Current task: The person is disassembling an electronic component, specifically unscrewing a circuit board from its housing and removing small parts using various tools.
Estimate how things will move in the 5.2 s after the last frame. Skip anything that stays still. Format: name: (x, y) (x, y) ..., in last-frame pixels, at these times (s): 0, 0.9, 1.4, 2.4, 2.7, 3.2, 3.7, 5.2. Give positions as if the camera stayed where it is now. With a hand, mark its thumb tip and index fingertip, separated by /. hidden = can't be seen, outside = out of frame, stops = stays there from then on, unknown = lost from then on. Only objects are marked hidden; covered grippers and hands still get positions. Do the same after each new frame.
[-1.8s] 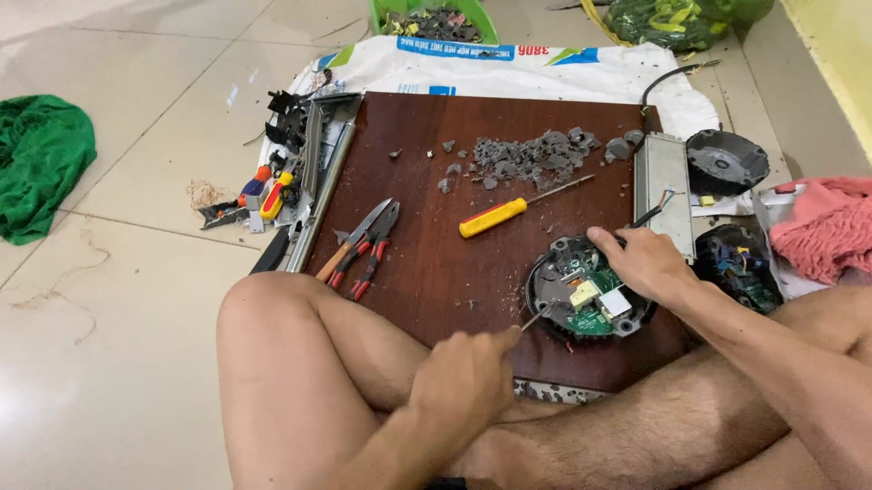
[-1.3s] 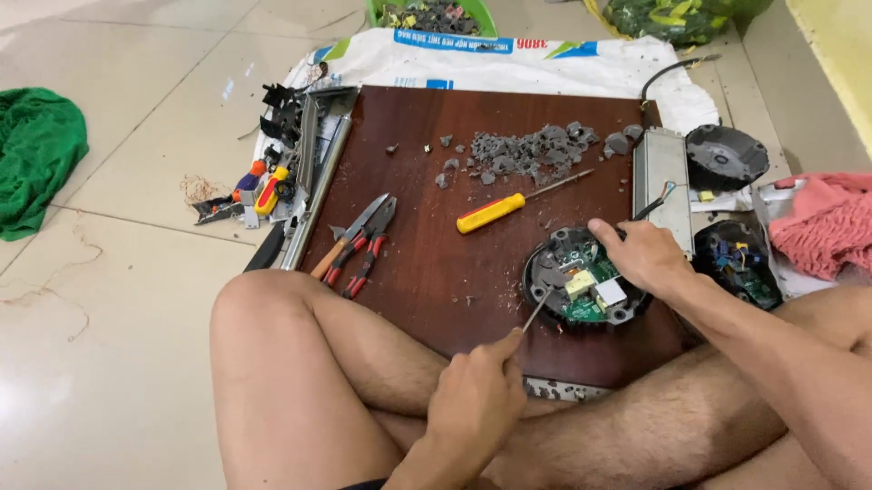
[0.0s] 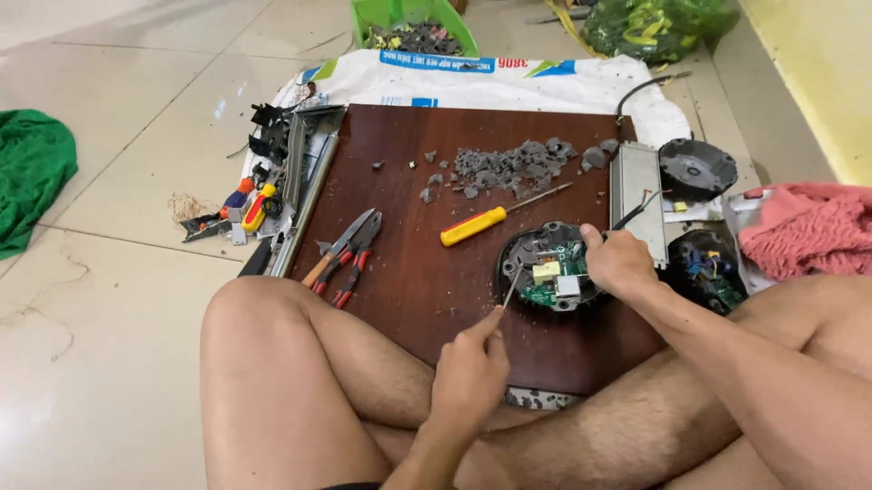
round black housing with green circuit board: (550, 268) (560, 284) (555, 288) (558, 297) (561, 311) (568, 311) (561, 301) (566, 301)
blue-handled screwdriver: (501, 309) (493, 324) (489, 329) (485, 295) (491, 309) (500, 331) (497, 320) (492, 332)
left hand: (493, 341)/(500, 317) (480, 349)/(490, 330) (474, 354)/(486, 333) (459, 305)/(460, 302) (480, 316)/(471, 308) (480, 362)/(484, 356) (485, 353)/(479, 360) (485, 356)/(492, 333)
right hand: (590, 230)/(603, 253) (583, 231)/(615, 224) (533, 292)/(546, 270) (558, 242)/(571, 246) (552, 250)/(561, 259) (563, 254)/(570, 267) (566, 249)/(575, 260) (576, 249)/(587, 269)

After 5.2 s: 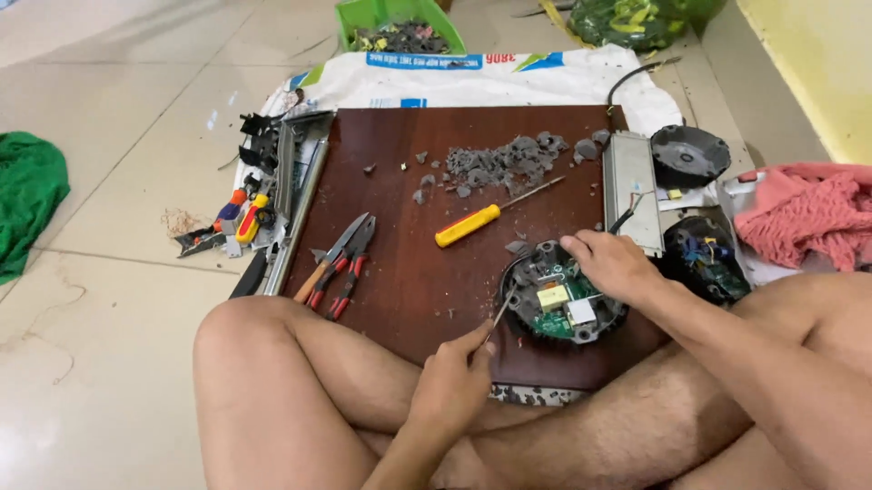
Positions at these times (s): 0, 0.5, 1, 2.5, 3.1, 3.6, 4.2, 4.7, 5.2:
blue-handled screwdriver: (490, 329) (494, 322) (497, 314) (413, 288) stops
red and black pliers: (347, 263) (347, 263) (347, 263) (354, 260) (361, 260) (408, 246) (458, 260) (464, 269) (464, 269)
wooden-handled knife: (330, 257) (330, 257) (330, 257) (335, 254) (353, 256) (401, 243) (443, 263) (446, 280) (446, 280)
left hand: (483, 353)/(490, 330) (481, 356)/(487, 330) (488, 341)/(497, 322) (345, 282)/(303, 270) (360, 289)/(321, 259) (429, 263)/(400, 274) (457, 300)/(433, 279) (541, 349)/(519, 318) (522, 332)/(514, 305)
right hand: (569, 241)/(581, 261) (524, 285)/(533, 266) (549, 230)/(549, 231) (574, 261)/(584, 256) (577, 261)/(589, 253) (574, 262)/(588, 255) (580, 262)/(594, 252) (581, 261)/(595, 264) (583, 263)/(603, 252)

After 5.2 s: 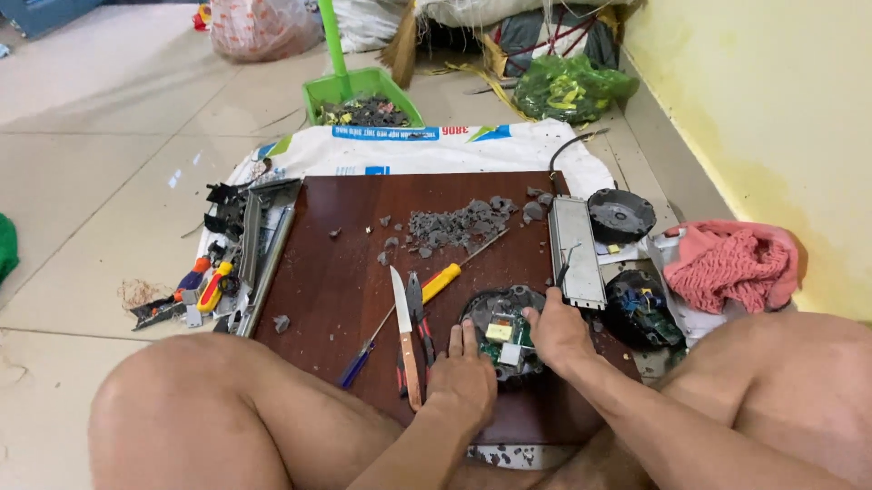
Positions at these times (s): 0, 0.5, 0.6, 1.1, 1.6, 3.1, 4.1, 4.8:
round black housing with green circuit board: (507, 333) (506, 321) (506, 318) (506, 314) (513, 316) (507, 324) (502, 341) (505, 348)
wooden-handled knife: (406, 335) (406, 335) (406, 335) (406, 335) (406, 335) (412, 337) (381, 343) (369, 354)
left hand: (480, 380)/(472, 354) (484, 367)/(474, 344) (482, 363)/(476, 341) (477, 359)/(471, 338) (486, 328)/(483, 314) (415, 394)/(393, 384) (380, 397)/(371, 367) (418, 396)/(410, 376)
right hand: (533, 312)/(550, 301) (534, 298)/(548, 295) (532, 297)/(548, 294) (533, 296)/(550, 295) (535, 294)/(547, 304) (538, 313)/(556, 302) (528, 338)/(550, 325) (539, 324)/(548, 321)

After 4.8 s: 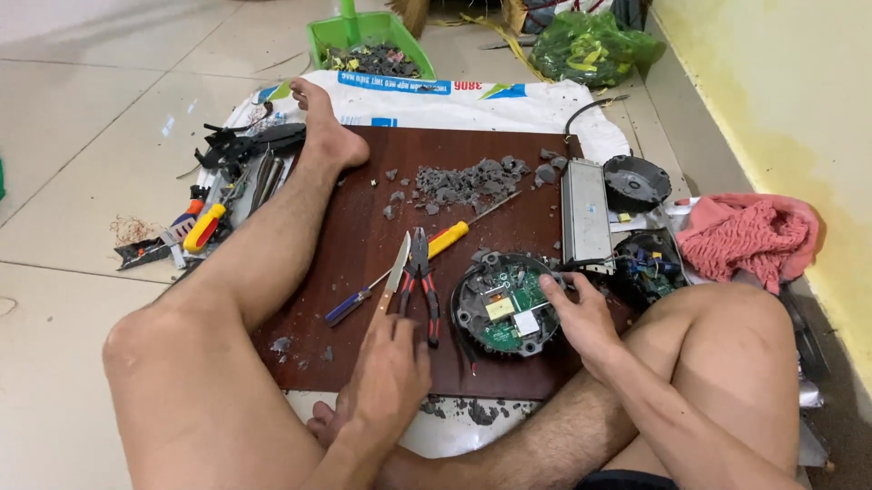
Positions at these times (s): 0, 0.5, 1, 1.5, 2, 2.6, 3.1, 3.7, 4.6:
round black housing with green circuit board: (508, 305) (508, 303) (509, 297) (505, 303) (512, 316) (514, 315) (515, 315) (521, 318) (524, 320)
blue-handled screwdriver: (367, 290) (357, 292) (389, 307) (437, 330) (427, 323) (413, 314) (443, 314) (428, 298) (438, 295)
left hand: (419, 347)/(412, 327) (350, 316)/(340, 312) (359, 304)/(367, 309) (420, 357)/(417, 350) (430, 344)/(427, 343) (403, 325)/(407, 323) (413, 342)/(419, 349) (412, 301)/(419, 303) (419, 294)/(428, 299)
right hand: (545, 282)/(554, 281) (533, 282)/(562, 286) (549, 283)/(552, 262) (519, 265)/(529, 253) (521, 275)/(524, 267) (521, 273)/(525, 268) (522, 271)/(524, 266) (524, 277)/(526, 272) (520, 277)/(521, 273)

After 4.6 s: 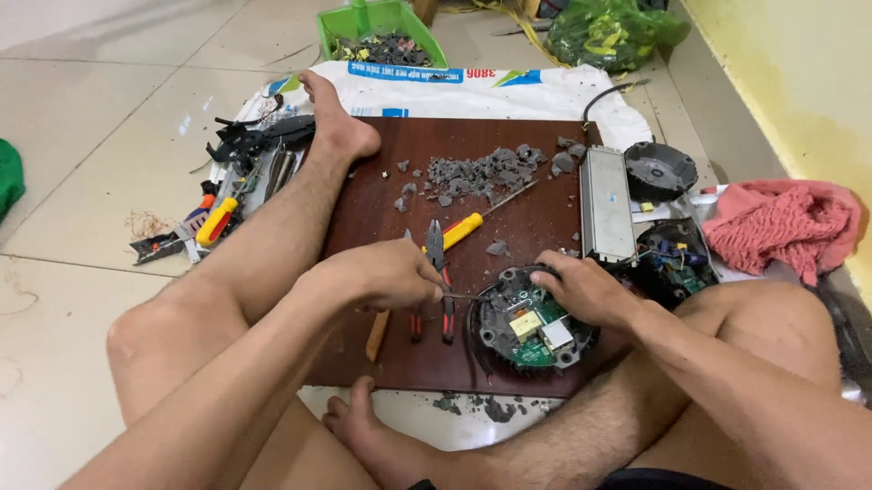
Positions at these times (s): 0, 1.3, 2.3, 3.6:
round black housing with green circuit board: (535, 320) (538, 319) (541, 320) (570, 338)
blue-handled screwdriver: (447, 295) (447, 338) (462, 315) hidden
left hand: (428, 294)/(437, 299) (426, 360)/(437, 348) (440, 338)/(438, 332) (513, 313)/(513, 308)
right hand: (531, 276)/(532, 272) (545, 274)/(547, 272) (543, 276)/(545, 271) (552, 284)/(553, 280)

